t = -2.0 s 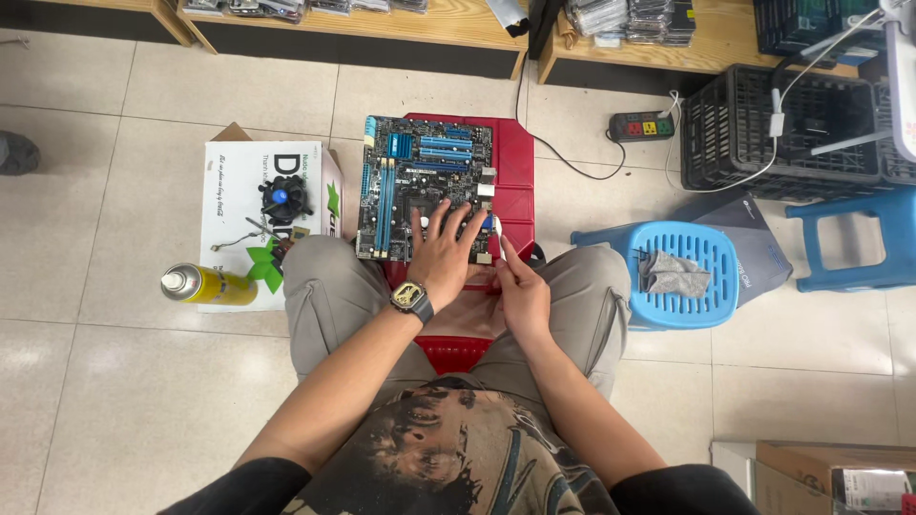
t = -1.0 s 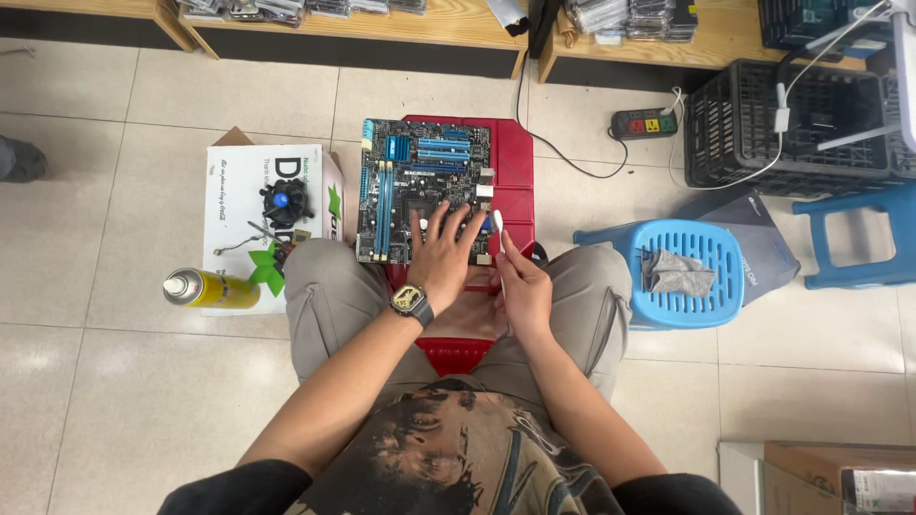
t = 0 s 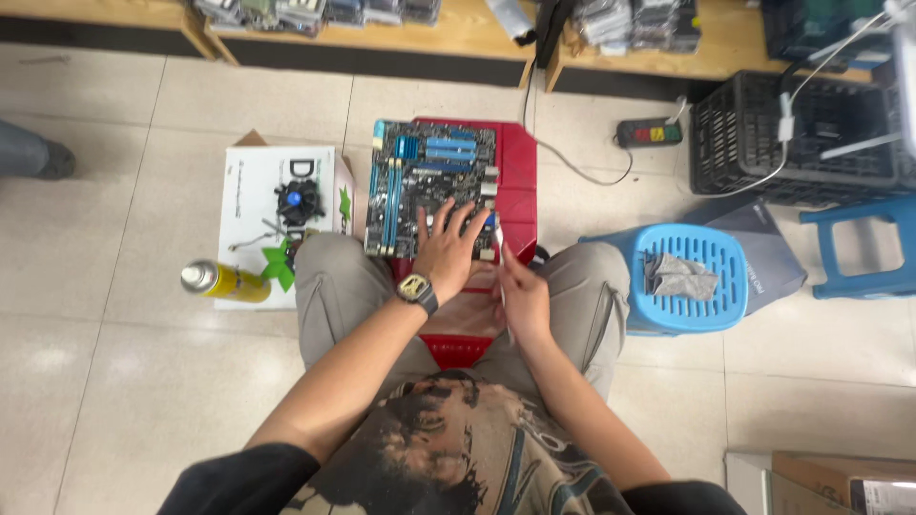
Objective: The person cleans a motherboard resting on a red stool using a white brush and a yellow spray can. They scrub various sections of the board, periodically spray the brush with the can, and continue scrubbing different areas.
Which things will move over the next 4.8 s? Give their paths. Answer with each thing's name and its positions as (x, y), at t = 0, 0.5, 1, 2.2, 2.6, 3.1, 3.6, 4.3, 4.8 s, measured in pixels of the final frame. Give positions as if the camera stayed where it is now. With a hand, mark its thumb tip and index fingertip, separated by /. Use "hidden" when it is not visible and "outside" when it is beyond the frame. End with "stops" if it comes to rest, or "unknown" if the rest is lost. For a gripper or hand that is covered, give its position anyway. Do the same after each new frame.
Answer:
white toothbrush: (504, 279) (508, 280) (508, 267) (526, 313) (469, 277) (486, 225) (477, 192) (531, 199) (548, 181)
yellow spray can: (225, 282) (225, 282) (225, 282) (218, 250) (394, 265) (426, 203) (419, 182) (222, 239) (226, 256)
left hand: (494, 266)/(487, 210) (493, 266)/(487, 209) (492, 266)/(486, 210) (251, 253)/(175, 212) (431, 266)/(400, 179) (463, 211)/(447, 135) (452, 189)/(436, 117) (245, 235)/(181, 220) (242, 254)/(182, 241)
right hand: (503, 270)/(503, 249) (509, 263)/(512, 247) (508, 254)/(507, 235) (516, 306)/(525, 262) (456, 267)/(460, 211) (470, 211)/(479, 164) (460, 177)/(471, 130) (526, 214)/(510, 184) (545, 193)/(536, 171)

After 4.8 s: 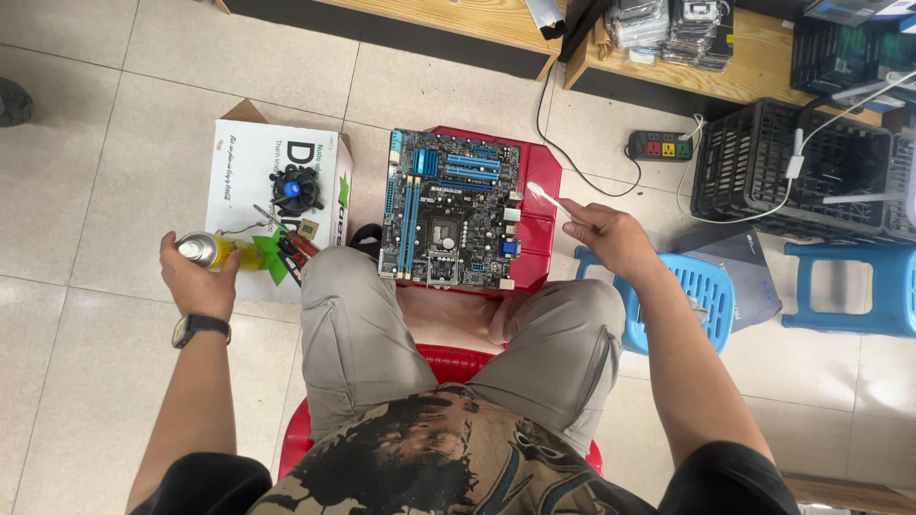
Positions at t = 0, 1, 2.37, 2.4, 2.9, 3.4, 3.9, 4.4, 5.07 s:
black and blue motherboard: (452, 209) (455, 208) (471, 209) stops
white toothbrush: (572, 215) (549, 192) (551, 217) (547, 218) (549, 218) (568, 217) (528, 224) (537, 211) (513, 212)
left hand: (238, 251)/(170, 234) (465, 252)/(418, 185) (441, 246)/(450, 165) stops
right hand: (568, 228)/(561, 201) (549, 200)/(540, 191) (550, 222)/(541, 214) (547, 223)/(538, 213) (551, 222)/(551, 219) (566, 222)/(569, 214) (529, 226)/(528, 223) (545, 213)/(541, 209) (521, 215)/(513, 213)

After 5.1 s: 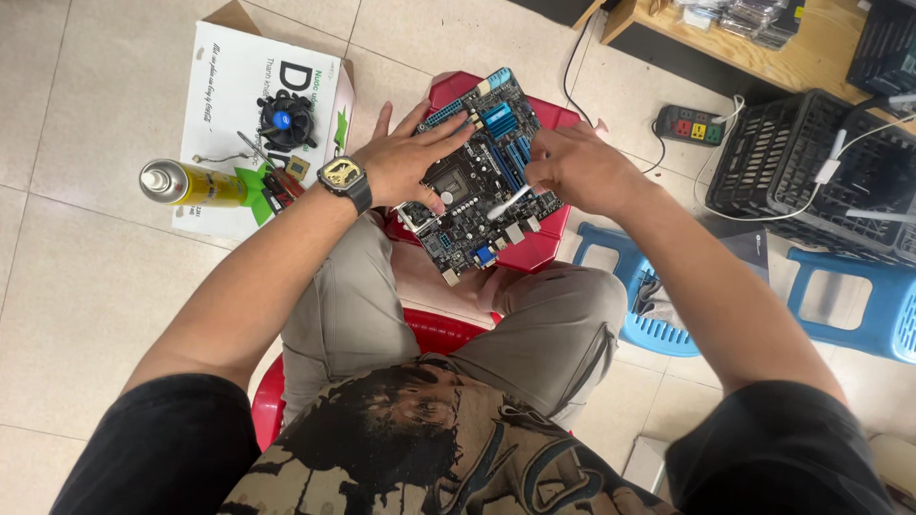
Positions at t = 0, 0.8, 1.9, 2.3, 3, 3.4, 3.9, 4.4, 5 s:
white toothbrush: (531, 186) (529, 242) (531, 236) (531, 253) (510, 269) (512, 259) (516, 252) (512, 254) (511, 258)
left hand: (447, 215)/(474, 129) (485, 238)/(438, 168) (495, 267)/(441, 185) (494, 270)/(441, 187) (497, 265)/(438, 184) (498, 261)/(442, 182) (497, 264)/(441, 185) (496, 260)/(439, 185) (492, 253)/(442, 185)
right hand: (539, 191)/(532, 187) (528, 269)/(536, 244) (525, 260)/(528, 234) (523, 284)/(528, 256) (492, 298)/(505, 266) (490, 285)/(509, 254) (486, 275)/(506, 245) (479, 275)/(519, 237) (468, 273)/(514, 235)

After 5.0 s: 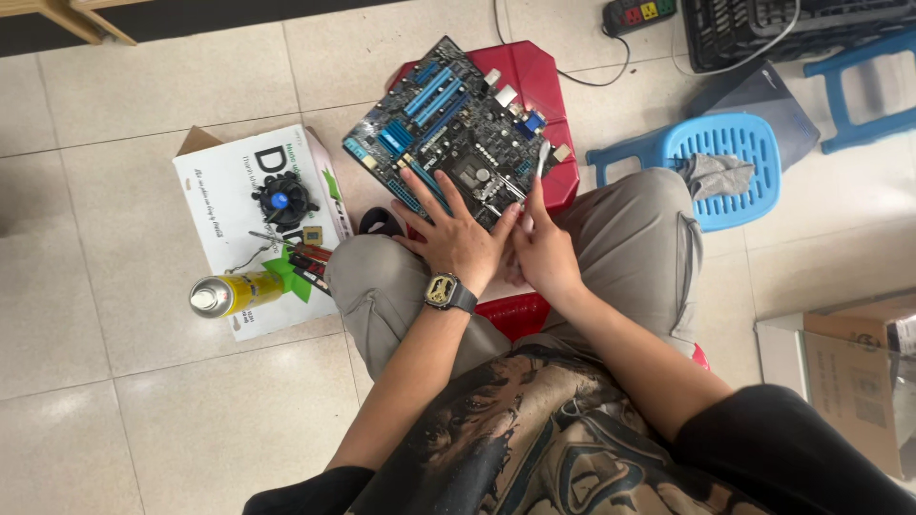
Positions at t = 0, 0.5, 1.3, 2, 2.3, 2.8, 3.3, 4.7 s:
black and blue motherboard: (452, 142) (452, 142) (477, 137) (477, 131) (461, 134) stops
white toothbrush: (534, 197) (532, 204) (589, 184) (590, 173) (618, 156) (557, 182) (560, 191) (548, 202)
left hand: (514, 206)/(437, 171) (512, 205)/(436, 169) (510, 225)/(446, 150) (512, 226)/(442, 150) (527, 209)/(439, 162) (533, 230)/(514, 147) (519, 242)/(501, 151) (521, 239)/(502, 153)
right hand: (503, 232)/(525, 177) (504, 243)/(527, 189) (601, 179)/(589, 174) (601, 162)/(590, 164) (653, 177)/(640, 161) (563, 217)/(561, 176) (552, 228)/(558, 181) (549, 245)/(548, 195)

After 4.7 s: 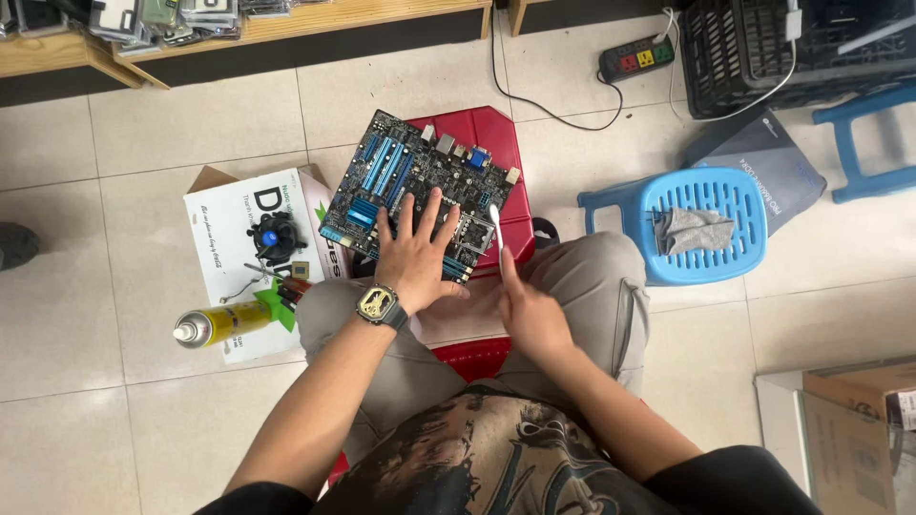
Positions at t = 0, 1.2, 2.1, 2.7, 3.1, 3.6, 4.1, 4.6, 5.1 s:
white toothbrush: (504, 257) (583, 203) (600, 166) (576, 167) (548, 178) (518, 233) (514, 234) (562, 221) (539, 234)
right hand: (504, 299)/(504, 251) (613, 207)/(592, 196) (597, 166)/(597, 157) (580, 164)/(584, 156) (547, 174)/(554, 166) (518, 241)/(537, 249) (516, 239)/(534, 248) (557, 227)/(579, 234) (543, 239)/(558, 248)

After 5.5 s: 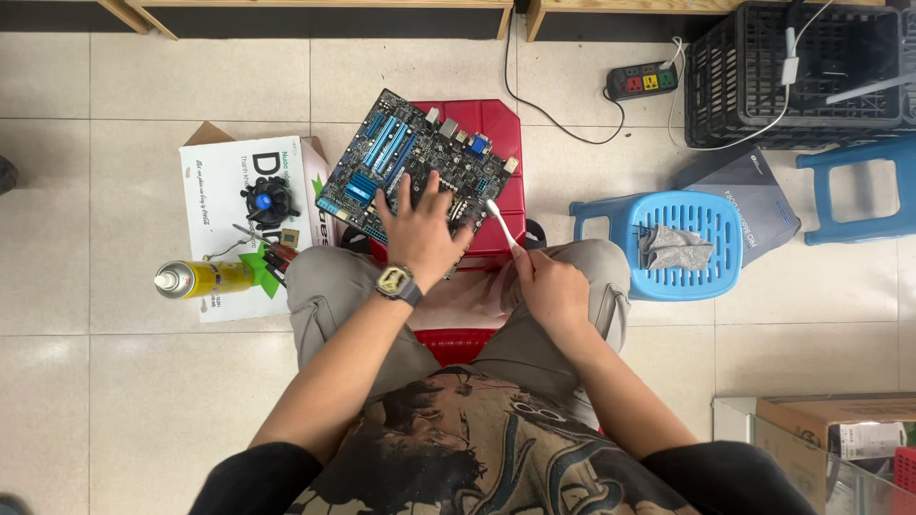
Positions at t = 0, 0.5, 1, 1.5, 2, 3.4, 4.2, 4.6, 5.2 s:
white toothbrush: (515, 248) (479, 263) (480, 256) (482, 262) (508, 272) (527, 230) (519, 263) (516, 264) (557, 290)
left hand: (471, 227)/(450, 199) (440, 203)/(436, 178) (456, 210)/(432, 187) (455, 210)/(429, 187) (455, 210)/(428, 189) (442, 201)/(432, 186) (443, 200)/(432, 186) (444, 199)/(431, 186) (490, 246)/(429, 188)
right hand: (518, 253)/(526, 270) (473, 290)/(481, 249) (471, 276)/(480, 242) (474, 283)/(482, 251) (513, 287)/(504, 260) (542, 232)/(522, 226) (525, 276)/(516, 262) (524, 270)/(511, 260) (561, 299)/(558, 278)

